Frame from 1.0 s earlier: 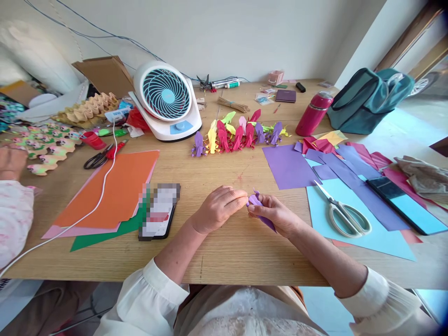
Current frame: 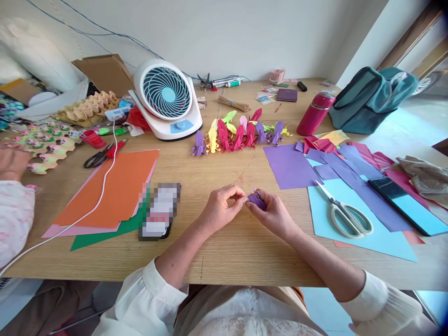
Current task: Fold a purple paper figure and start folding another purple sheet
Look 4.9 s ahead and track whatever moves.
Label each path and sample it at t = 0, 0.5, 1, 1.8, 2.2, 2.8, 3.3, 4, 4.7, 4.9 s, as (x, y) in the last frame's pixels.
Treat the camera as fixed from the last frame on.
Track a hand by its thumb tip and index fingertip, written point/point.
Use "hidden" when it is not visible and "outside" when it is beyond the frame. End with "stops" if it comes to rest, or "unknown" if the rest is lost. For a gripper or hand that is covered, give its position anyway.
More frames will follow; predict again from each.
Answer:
purple folded paper figure: (257, 201) (256, 202) (257, 199) (265, 213) (265, 215) (262, 214) (259, 213) (259, 212) (256, 203) (255, 201)
left hand: (245, 198)/(244, 203) (244, 198)/(243, 203) (247, 197)/(247, 201) (247, 202)/(251, 204) (246, 202)/(250, 205) (245, 199)/(242, 203) (247, 199)/(242, 191) (250, 199)/(254, 192) (246, 195)/(243, 200) (246, 195)/(242, 202)
right hand: (246, 202)/(258, 207) (244, 203)/(257, 209) (245, 201)/(254, 206) (253, 196)/(253, 204) (252, 198)/(253, 205) (248, 198)/(252, 204) (246, 199)/(248, 203) (247, 200)/(250, 205) (247, 200)/(250, 197) (246, 201)/(249, 194)

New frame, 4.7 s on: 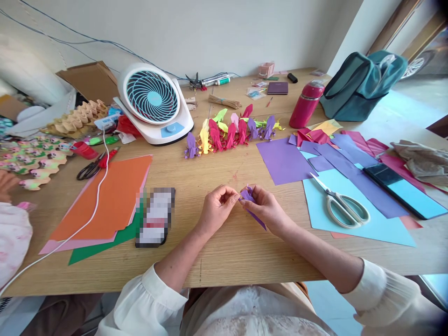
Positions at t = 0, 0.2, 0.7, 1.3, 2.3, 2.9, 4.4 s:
purple folded paper figure: (250, 202) (248, 199) (250, 196) (241, 196) (242, 196) (242, 193) (240, 190)
right hand: (240, 199)/(244, 196) (239, 201)/(242, 194) (241, 196)/(247, 185) (239, 199)/(239, 194) (243, 194)/(245, 199) stops

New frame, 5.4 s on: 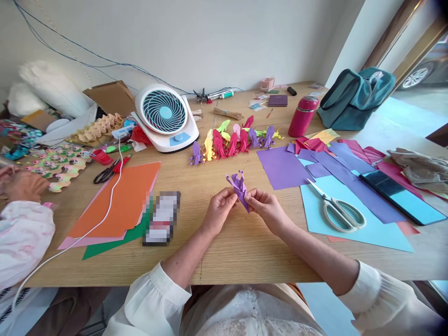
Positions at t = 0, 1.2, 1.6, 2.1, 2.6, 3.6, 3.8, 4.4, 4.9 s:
purple folded paper figure: (239, 190) (235, 197) (230, 191) (229, 190) (228, 192) (227, 187) (226, 183) stops
white-handled scissors: (335, 206) (335, 206) (335, 206) (335, 206) (335, 206) (337, 203) (304, 211) (267, 239) (268, 240)
left hand: (238, 195)/(242, 197) (242, 200)/(236, 204) (238, 195)/(234, 201) (238, 197)/(235, 201) (241, 200)/(235, 202) (240, 192)/(234, 197) (239, 189)/(234, 193) (237, 190)/(232, 196) (239, 191)/(233, 196)
right hand: (243, 197)/(246, 203) (238, 203)/(244, 209) (235, 207)/(243, 211) (236, 205)/(243, 211) (235, 207)/(242, 213) (337, 208)/(347, 213) (310, 219)/(304, 220) (261, 247)/(267, 258) (260, 248)/(268, 258)

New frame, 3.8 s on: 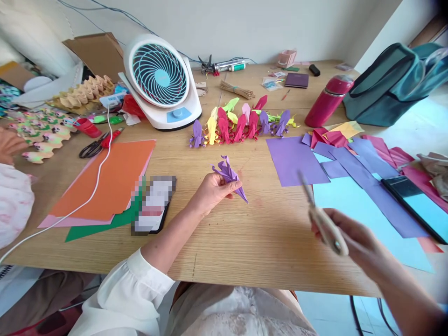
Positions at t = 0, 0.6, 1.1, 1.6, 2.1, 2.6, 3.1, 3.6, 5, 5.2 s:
white-handled scissors: (320, 217) (273, 249) (276, 250) (276, 247) (276, 247) (275, 247) (272, 248) (270, 247) (266, 244) (265, 244)
left hand: (246, 184)/(238, 187) (245, 186)/(237, 192) (246, 187)/(238, 192) (247, 187)/(239, 191) (246, 187)/(238, 192) (246, 186)/(238, 191) (246, 188)/(238, 192) (246, 189)/(238, 193) (242, 180)/(245, 190) (243, 182)/(247, 192)
right hand: (325, 227)/(313, 225) (266, 257)/(269, 264) (265, 257)/(270, 264) (266, 253)/(272, 263) (266, 254)/(272, 263) (265, 253)/(274, 264) (262, 252)/(269, 263) (261, 250)/(270, 263) (258, 247)/(267, 259) (257, 247)/(266, 259)

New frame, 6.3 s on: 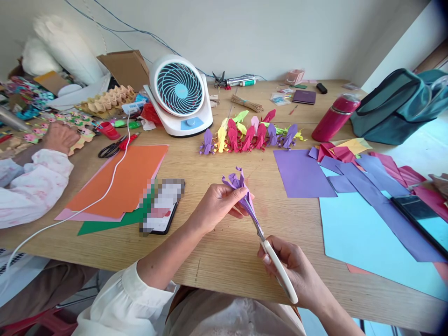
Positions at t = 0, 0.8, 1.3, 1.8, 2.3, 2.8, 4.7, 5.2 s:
white-handled scissors: (268, 248) (268, 248) (267, 248) (266, 247) (266, 247) (266, 247) (345, 230) (345, 230)
left hand: (252, 190)/(255, 200) (251, 191)/(254, 202) (251, 191)/(254, 202) (249, 191)/(251, 202) (248, 192)/(251, 201) (250, 192)/(251, 202) (245, 195)/(249, 200) (247, 199)/(246, 203)

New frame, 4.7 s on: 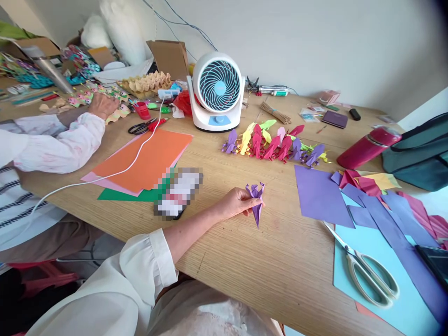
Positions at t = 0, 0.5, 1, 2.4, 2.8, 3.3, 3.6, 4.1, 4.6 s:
left hand: (263, 201)/(264, 207) (265, 206)/(261, 210) (265, 201)/(261, 206) (271, 209)/(264, 210) (268, 210)/(264, 212) (271, 208)/(265, 213) stops

